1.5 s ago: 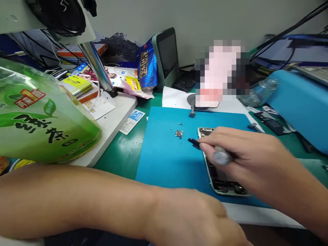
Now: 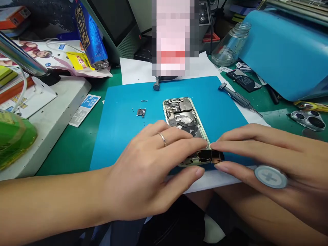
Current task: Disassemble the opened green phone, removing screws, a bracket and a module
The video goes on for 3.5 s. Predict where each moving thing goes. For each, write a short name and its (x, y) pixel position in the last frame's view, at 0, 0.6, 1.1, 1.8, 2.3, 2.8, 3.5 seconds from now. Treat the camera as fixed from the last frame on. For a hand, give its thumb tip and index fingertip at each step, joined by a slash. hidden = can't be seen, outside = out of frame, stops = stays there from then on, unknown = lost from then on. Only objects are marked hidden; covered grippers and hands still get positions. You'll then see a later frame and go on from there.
screwdriver with plus-marked silver cap: (273, 178) (240, 166) (239, 160) (239, 160) (236, 154) (235, 152) (234, 152)
black speaker module: (209, 156) (202, 156) (203, 155) (202, 155) (204, 153) (204, 154) (200, 153)
left hand: (201, 168)/(209, 147) (195, 173)/(198, 145) (197, 176)/(198, 159) (198, 173)/(198, 163) (198, 167)/(201, 160) (195, 172)/(201, 161) (197, 171)/(193, 165)
right hand: (223, 161)/(212, 148) (218, 165)/(203, 144) (214, 160)/(196, 141) (216, 159)/(200, 149) (214, 153)/(200, 147) (205, 163)/(196, 142) (209, 160)/(202, 148)

